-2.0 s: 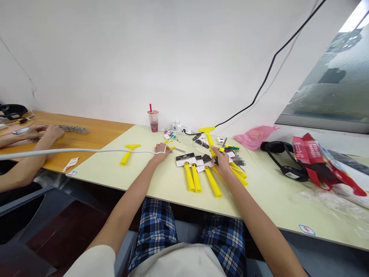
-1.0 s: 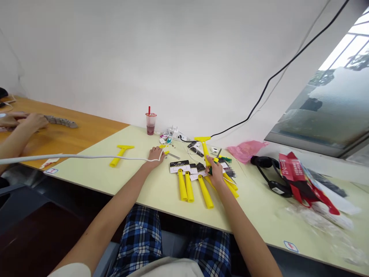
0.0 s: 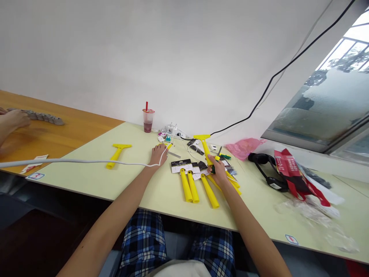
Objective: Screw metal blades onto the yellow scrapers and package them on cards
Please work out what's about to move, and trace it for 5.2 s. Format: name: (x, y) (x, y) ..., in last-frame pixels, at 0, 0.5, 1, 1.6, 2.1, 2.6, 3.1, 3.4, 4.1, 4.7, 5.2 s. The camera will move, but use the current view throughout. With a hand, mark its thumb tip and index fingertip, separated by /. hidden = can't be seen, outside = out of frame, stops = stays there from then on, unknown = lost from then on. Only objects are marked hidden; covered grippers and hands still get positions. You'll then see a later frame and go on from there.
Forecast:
yellow scraper: (206, 149) (208, 152) (197, 157) (194, 161) (193, 161) (190, 161) stops
green and yellow screwdriver: (217, 160) (219, 160) (210, 162) (207, 164) (207, 164) (205, 164) stops
small yellow clamp plate: (169, 147) (169, 148) (169, 148) (167, 148) (169, 150) (172, 151) (174, 155) stops
left hand: (166, 150)/(167, 149) (170, 142)/(170, 146) (168, 144)/(167, 144) (167, 144)/(167, 140) (171, 149)/(171, 145) (174, 147)/(176, 144) (179, 149)/(181, 147) (180, 151)/(182, 148) stops
right hand: (207, 155)/(210, 158) (210, 154)/(210, 159) (202, 160)/(203, 166) (201, 160)/(198, 167) (200, 160)/(200, 167) (199, 162)/(199, 170) (198, 163)/(199, 171) (198, 163)/(199, 171) (197, 164)/(197, 172) (196, 165)/(196, 171) (195, 166)/(195, 171)

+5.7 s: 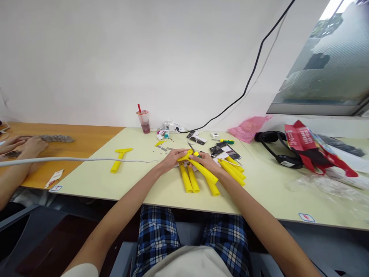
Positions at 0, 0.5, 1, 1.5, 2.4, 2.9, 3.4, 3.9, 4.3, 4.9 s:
yellow scraper: (198, 165) (201, 157) (204, 157) (205, 157) (204, 158) (204, 158) (201, 160) (199, 162) stops
green and yellow screwdriver: (197, 154) (200, 146) (208, 146) (207, 147) (206, 148) (207, 149) (205, 150) stops
metal scraper blade: (171, 148) (171, 148) (176, 149) (176, 146) (189, 139) (192, 143) stops
left hand: (188, 152)/(192, 151) (191, 141)/(195, 143) (172, 148)/(171, 149) (172, 144)/(173, 146) (183, 140)/(184, 141) (186, 144)/(186, 144) stops
right hand: (188, 157)/(190, 161) (191, 145)/(194, 151) (201, 144)/(201, 152) (199, 145)/(201, 153) (199, 146)/(200, 155) (200, 146)/(199, 153) (197, 147)/(199, 154) stops

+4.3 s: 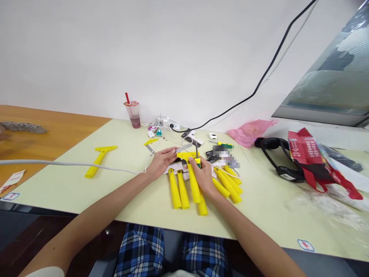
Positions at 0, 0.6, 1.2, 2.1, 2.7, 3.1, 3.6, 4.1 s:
metal scraper blade: (184, 148) (184, 148) (183, 147) (185, 149) (187, 151) (182, 155) stops
left hand: (176, 151)/(178, 148) (176, 151)/(177, 148) (176, 150)/(176, 147) (178, 152)/(179, 149) (180, 154)/(182, 151) (181, 156)/(181, 153) (181, 159)/(183, 156) (181, 159)/(182, 157)
right hand: (190, 157)/(190, 164) (190, 157)/(191, 164) (190, 157)/(190, 164) (190, 158)/(189, 163) (187, 158)/(187, 164) (184, 162)/(186, 168) (183, 163)/(185, 170) (182, 164)/(185, 171)

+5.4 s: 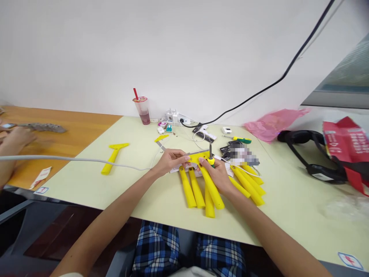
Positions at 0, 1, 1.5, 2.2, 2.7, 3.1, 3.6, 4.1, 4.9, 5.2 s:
left hand: (189, 157)/(186, 161) (162, 153)/(162, 152) (166, 150)/(167, 151) (167, 151)/(166, 152) (168, 152)/(168, 150) (168, 151)/(168, 153) (168, 150)/(167, 153) (167, 146)/(167, 147) (169, 147)/(171, 148) (168, 146)/(168, 147)

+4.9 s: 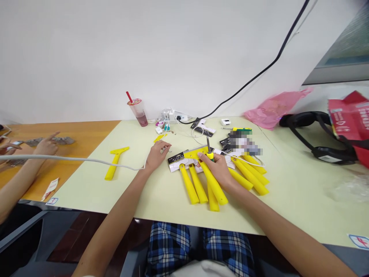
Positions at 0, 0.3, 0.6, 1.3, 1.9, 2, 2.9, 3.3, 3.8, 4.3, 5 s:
left hand: (169, 146)/(171, 147) (168, 145)/(168, 146) (158, 133)/(158, 132) (173, 135)/(175, 133) (173, 136)/(174, 134) (174, 136)/(174, 134) (175, 136)/(174, 135) (174, 134)/(174, 133) (175, 136)/(176, 135) (178, 137)/(177, 135) (199, 151)/(199, 152)

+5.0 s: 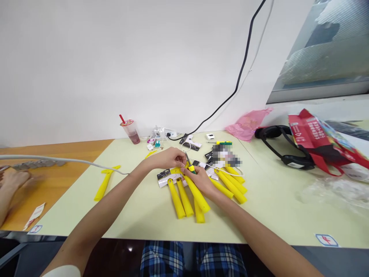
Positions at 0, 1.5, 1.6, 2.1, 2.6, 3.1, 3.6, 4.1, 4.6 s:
yellow scraper: (193, 186) (197, 179) stops
green and yellow screwdriver: (191, 168) (197, 163) stops
left hand: (183, 166)/(184, 167) (169, 160)/(169, 157) (166, 160)/(166, 156) (168, 165)/(170, 154) (169, 162)/(170, 152) (166, 162)/(169, 151) (166, 154)/(168, 148) (161, 150)/(163, 143) (154, 155)/(154, 148)
right hand: (180, 168)/(184, 177) (186, 162)/(188, 170) (186, 162)/(189, 170) stops

